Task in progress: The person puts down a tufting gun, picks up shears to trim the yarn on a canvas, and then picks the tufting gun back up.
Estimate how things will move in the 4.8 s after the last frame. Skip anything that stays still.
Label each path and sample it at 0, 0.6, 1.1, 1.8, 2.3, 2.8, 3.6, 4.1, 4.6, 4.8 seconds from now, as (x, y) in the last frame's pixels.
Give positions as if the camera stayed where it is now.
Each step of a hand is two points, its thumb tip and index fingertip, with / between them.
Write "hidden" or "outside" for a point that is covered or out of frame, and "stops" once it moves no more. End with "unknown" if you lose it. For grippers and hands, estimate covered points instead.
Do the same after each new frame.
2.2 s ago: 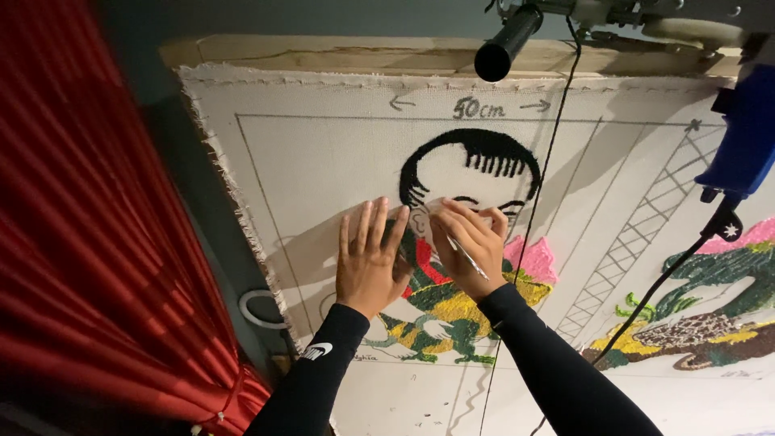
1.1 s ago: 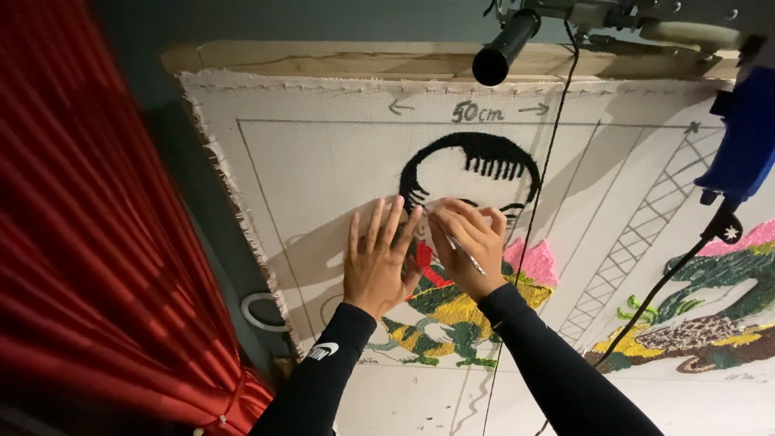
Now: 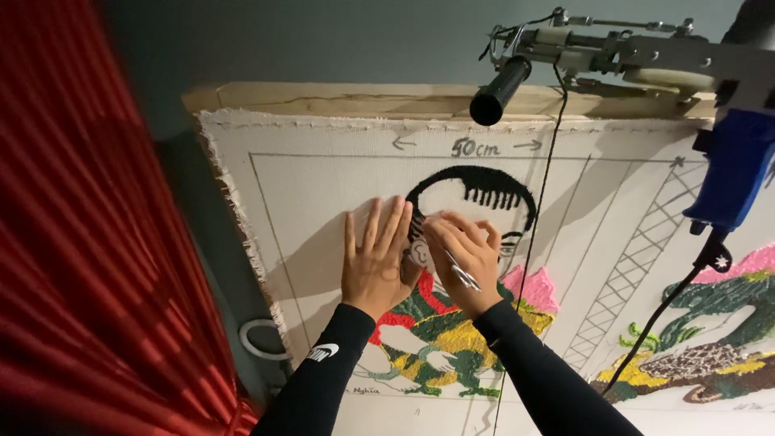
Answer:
small silver scissors: (458, 269) (475, 274) (537, 270) (536, 247) (505, 241) (492, 228) (486, 219) (522, 248) (601, 264) (597, 264)
left hand: (423, 261)/(408, 205) (407, 254)/(404, 201) (433, 254)/(435, 193) (441, 231)/(449, 169) (429, 233)/(430, 171) (429, 232)/(425, 169) (438, 233)/(437, 167) (444, 235)/(447, 171) (476, 239)/(495, 178) (474, 238)/(494, 180)
right hand: (433, 236)/(429, 223) (441, 235)/(440, 228) (501, 228)/(503, 219) (503, 208)/(505, 199) (474, 203)/(473, 191) (465, 193)/(464, 180) (459, 190)/(459, 175) (483, 208)/(485, 197) (561, 227)/(566, 218) (557, 228)/(564, 217)

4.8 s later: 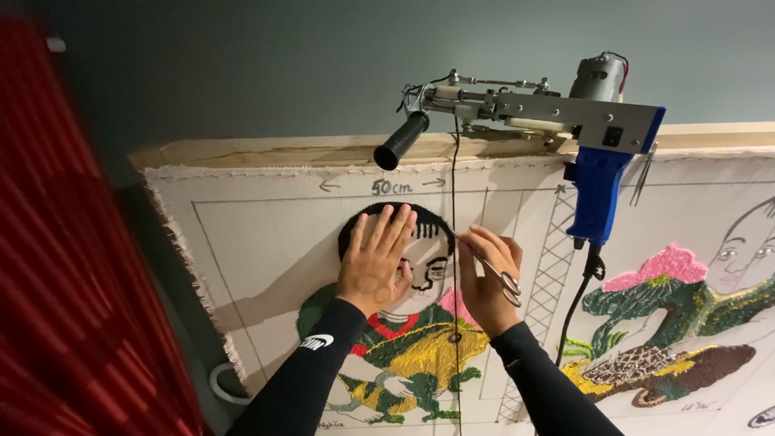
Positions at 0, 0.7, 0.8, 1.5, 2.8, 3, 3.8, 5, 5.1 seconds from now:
small silver scissors: (496, 275) (453, 261) (451, 258) (448, 250) (450, 244) (498, 257) (541, 347) (574, 383) (571, 381)
left hand: (403, 264)/(410, 212) (396, 261)/(397, 210) (396, 260)/(397, 209) (397, 264)/(405, 212) (400, 263)/(401, 208) (399, 261)/(404, 209) (392, 295)/(371, 246) (408, 296)/(404, 296) (431, 320)/(423, 328)
right hand: (463, 248)/(465, 238) (425, 233)/(424, 222) (423, 231)/(423, 220) (418, 224)/(417, 214) (419, 225)/(417, 213) (455, 237)/(450, 230) (530, 366)/(522, 387) (577, 400)/(563, 417) (575, 396)/(559, 415)

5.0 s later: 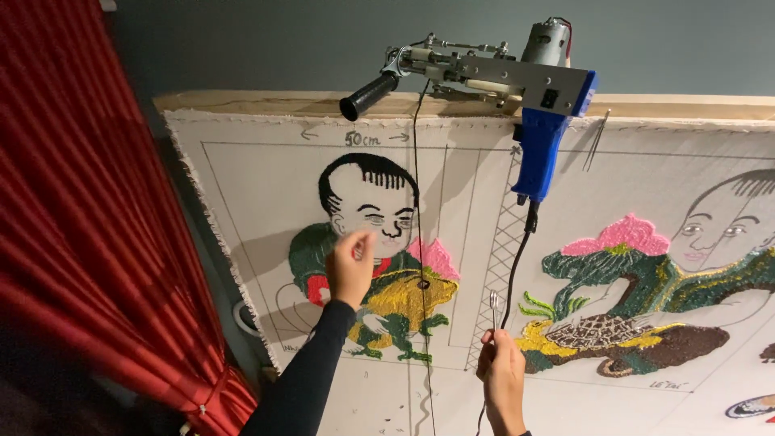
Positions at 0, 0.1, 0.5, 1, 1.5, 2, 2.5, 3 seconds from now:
small silver scissors: (494, 315) (491, 312) (529, 299) (552, 267) (592, 262) (637, 162) (616, 164) (626, 188)
tufting gun with blue handle: (515, 79) (515, 79) (515, 79) (515, 79) (515, 79) (515, 79) (515, 79) (510, 95)
left hand: (368, 234)/(367, 235) (384, 255)/(380, 262) (395, 302)/(386, 305) (396, 249)/(390, 248) (401, 240)/(394, 241) (428, 216)/(414, 220) (422, 213)/(412, 221) (366, 94)/(342, 96)
right hand: (502, 332)/(488, 344) (500, 329)/(484, 342) (530, 323)/(512, 322) (549, 295)/(534, 279) (592, 291)/(580, 277) (630, 183)/(622, 176) (604, 191)/(597, 189) (518, 157)/(511, 159)

